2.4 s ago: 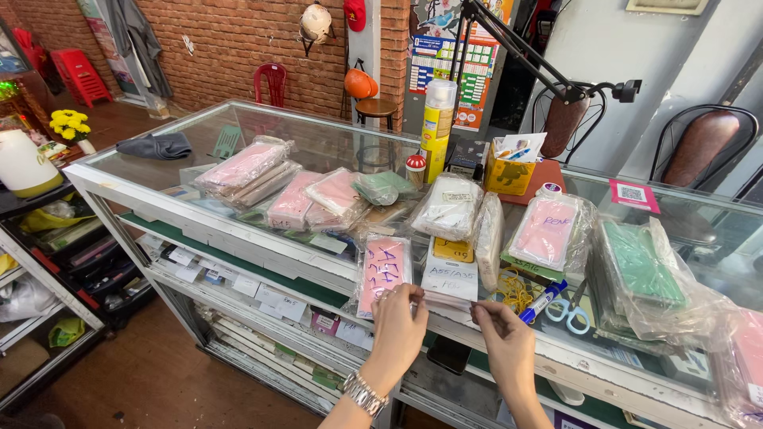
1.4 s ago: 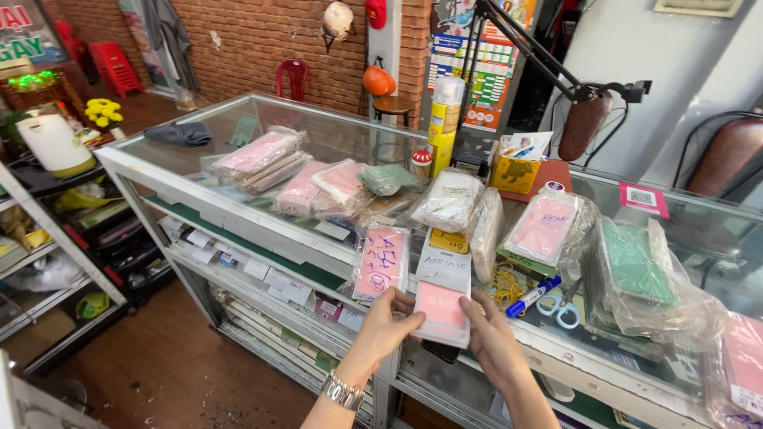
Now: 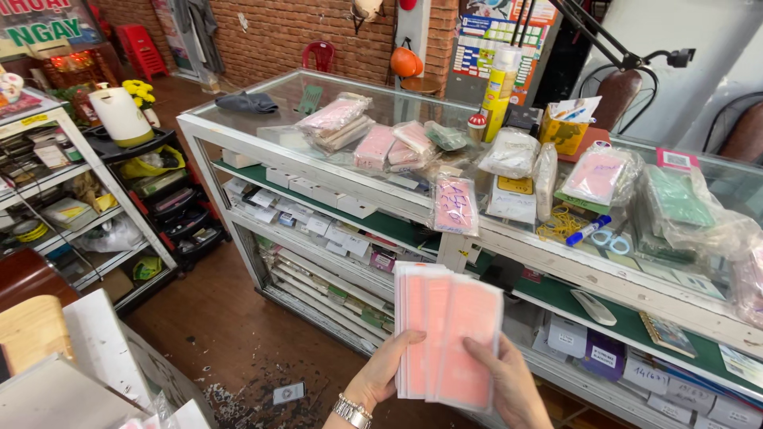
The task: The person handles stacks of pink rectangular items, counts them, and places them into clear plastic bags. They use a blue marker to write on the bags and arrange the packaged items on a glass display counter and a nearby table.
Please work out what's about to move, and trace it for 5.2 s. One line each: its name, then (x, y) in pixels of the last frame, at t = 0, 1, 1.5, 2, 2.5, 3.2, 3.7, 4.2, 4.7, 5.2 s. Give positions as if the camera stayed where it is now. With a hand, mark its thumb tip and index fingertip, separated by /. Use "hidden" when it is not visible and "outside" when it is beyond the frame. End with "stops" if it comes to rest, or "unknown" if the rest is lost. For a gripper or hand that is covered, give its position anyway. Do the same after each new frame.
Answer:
thick stack of pink screen protectors: (465, 340) (509, 341) (568, 313) (502, 311) (511, 306) (493, 317) (476, 321) (477, 317) (487, 304) (476, 307)
thin stack of pink screen protectors: (411, 328) (447, 318) (458, 315) (432, 305) (433, 305) (427, 305) (423, 300) (419, 300) (419, 299) (411, 297)
left hand: (421, 333)/(436, 326) (475, 343)/(469, 316) (456, 327)/(448, 304) (439, 313)/(437, 297) (434, 310)/(434, 296) (436, 315)/(434, 299) (424, 304)/(437, 299) (427, 311)/(423, 296) (419, 309)/(412, 299) (418, 311)/(415, 295)
right hand: (470, 341)/(468, 329) (513, 341)/(506, 326) (574, 312)/(569, 301) (505, 306)/(499, 299) (517, 304)/(506, 301) (498, 318)/(484, 312) (481, 319)/(468, 315) (485, 319)/(469, 311) (492, 306)/(476, 298) (482, 308)/(468, 298)

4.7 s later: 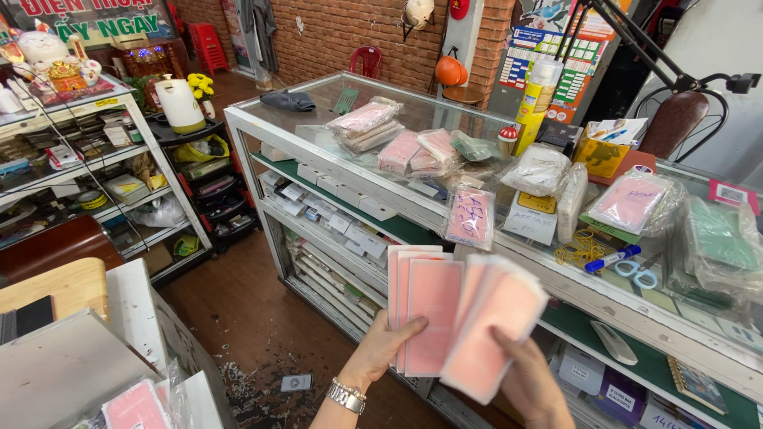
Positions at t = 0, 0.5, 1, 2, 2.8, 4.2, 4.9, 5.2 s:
thick stack of pink screen protectors: (494, 328) (482, 328) (520, 315) (557, 316) (564, 312) (481, 210) (472, 194) (472, 194)
thin stack of pink screen protectors: (423, 310) (416, 306) (418, 300) (433, 301) (431, 302) (413, 247) (442, 228) (466, 238)
left hand: (421, 320)/(417, 309) (419, 321)/(420, 304) (409, 310)/(413, 297) (428, 312)/(428, 296) (426, 310)/(428, 298) (409, 251)/(408, 243) (424, 214)/(424, 206) (442, 225)/(449, 223)
right hand: (498, 330)/(485, 319) (487, 330)/(476, 318) (528, 320)/(519, 311) (565, 325)/(564, 312) (579, 317)/(568, 300) (479, 205)/(521, 178) (459, 230)/(460, 226) (484, 245)/(484, 235)

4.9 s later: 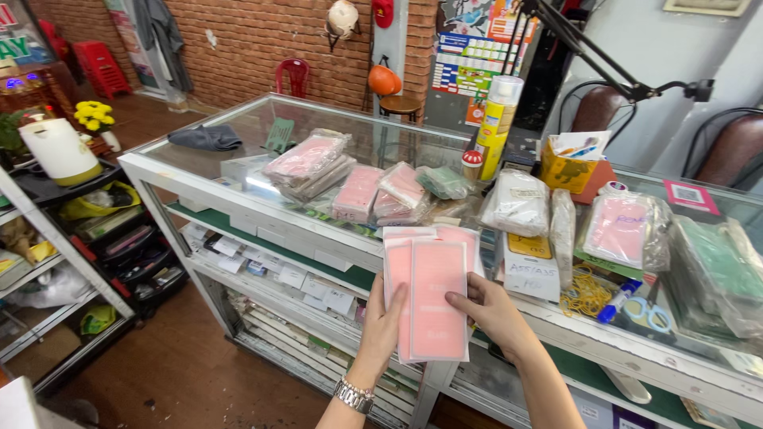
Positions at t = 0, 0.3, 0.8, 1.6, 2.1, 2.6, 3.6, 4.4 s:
thin stack of pink screen protectors: (428, 296) (459, 305) (532, 381) (605, 384) (553, 339) (522, 314) hidden hidden
blue marker: (619, 302) (619, 302) (619, 302) (619, 302) (619, 302) (619, 302) (617, 294) (592, 324)
blue marker cap: (607, 315) (607, 315) (607, 315) (607, 315) (607, 315) (607, 315) hidden (549, 347)
white and yellow box marked A55/A35: (531, 267) (531, 267) (531, 267) (531, 267) (530, 259) (521, 251) (525, 266) (524, 264)
left hand: (405, 286)/(400, 269) (429, 296)/(435, 288) (534, 371)/(521, 340) (546, 353)/(544, 344) (514, 259)/(509, 254) (499, 265)/(496, 260) (505, 297)/(512, 287) (575, 368)/(575, 331)
right hand: (449, 296)/(446, 286) (484, 312)/(478, 296) (559, 328)/(575, 289) (642, 391)/(633, 372) (594, 354)/(577, 340) (546, 333)/(546, 328) (593, 297)/(619, 292) (570, 338)/(569, 321)

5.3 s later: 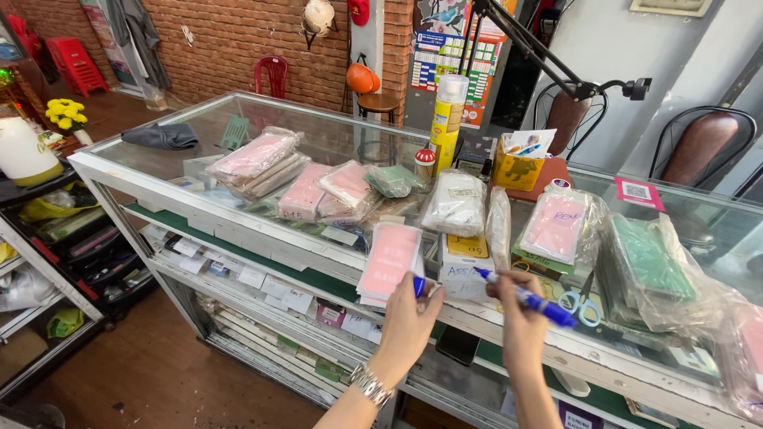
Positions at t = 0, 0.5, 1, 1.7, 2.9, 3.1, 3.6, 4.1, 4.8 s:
blue marker: (527, 299) (482, 289) (486, 288) (559, 308) (482, 307) (482, 309) (495, 311) (550, 329) (548, 329)
blue marker cap: (420, 286) (434, 268) (434, 267) (431, 280) (428, 275) (429, 276) (428, 278) (472, 329) (511, 343)
left hand: (441, 292)/(426, 292) (445, 282)/(434, 273) (445, 282)/(434, 271) (445, 292)/(430, 278) (442, 286)/(432, 282) (441, 287)/(432, 282) (441, 288)/(433, 283) (487, 331)/(476, 324) (494, 348)/(498, 346)
right hand: (503, 282)/(502, 279) (457, 271)/(463, 273) (457, 269)/(464, 272) (537, 283)/(536, 288) (457, 294)/(466, 291) (455, 294)/(465, 292) (470, 295)/(477, 296) (509, 317)/(510, 320) (517, 319)/(509, 340)

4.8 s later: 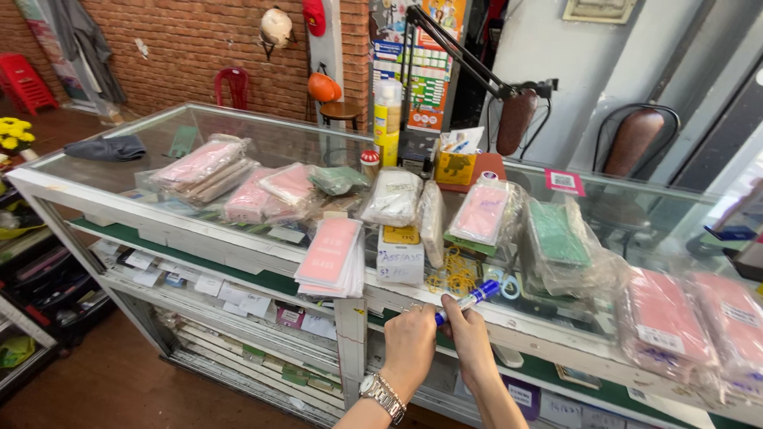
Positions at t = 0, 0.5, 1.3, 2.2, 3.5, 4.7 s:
thick stack of pink screen protectors: (330, 254) (330, 254) (339, 257) (339, 257) (378, 329) (481, 302)
clear bag of pink protectors marked A54: hidden hidden hidden hidden (347, 266) (362, 300)
blue marker: (469, 302) (466, 280) (487, 279) (477, 276) stops
blue marker cap: (440, 318) (443, 302) (483, 292) (465, 289) stops
left hand: (427, 326)/(430, 322) (442, 320)/(430, 295) (317, 266)/(317, 272) (330, 257)/(330, 268) (334, 261)/(317, 238) (360, 278)/(359, 273)
right hand: (448, 298)/(443, 318) (454, 273)/(457, 300) (497, 256)/(527, 268) (344, 275)/(359, 258) (384, 318)/(390, 304) (482, 325)/(488, 293)

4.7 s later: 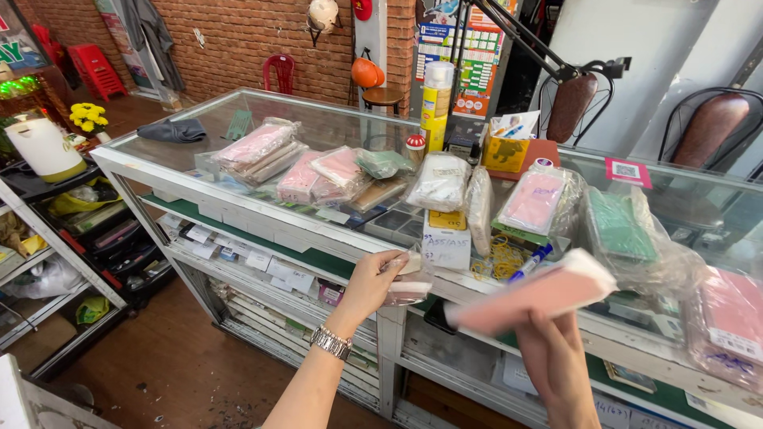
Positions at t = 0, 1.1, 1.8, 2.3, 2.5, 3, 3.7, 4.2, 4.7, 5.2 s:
thick stack of pink screen protectors: (531, 293) (436, 304) (396, 319) hidden hidden hidden (549, 267) (552, 284) (554, 300) (557, 316)
clear bag of pink protectors marked A54: (405, 282) (412, 331) (392, 320) (368, 336) (368, 344) (362, 337) (549, 267) (572, 321) (522, 325) (557, 316)
left hand: (405, 261)/(403, 256) (416, 287)/(423, 284) (393, 274)/(400, 276) (366, 311)/(369, 277) (368, 318)/(370, 291) (347, 294)/(354, 281) (489, 273)/(513, 283) (515, 312)/(530, 291) (480, 302)/(495, 277) (507, 279)/(519, 278)
right hand: (531, 317)/(538, 284) (438, 317)/(439, 293) (397, 345)/(403, 289) (385, 300)/(389, 274) (390, 276)/(386, 268) (368, 301)/(355, 290) (545, 290)/(548, 275) (552, 334)/(561, 313) (513, 334)/(523, 305) (704, 337)/(675, 283)

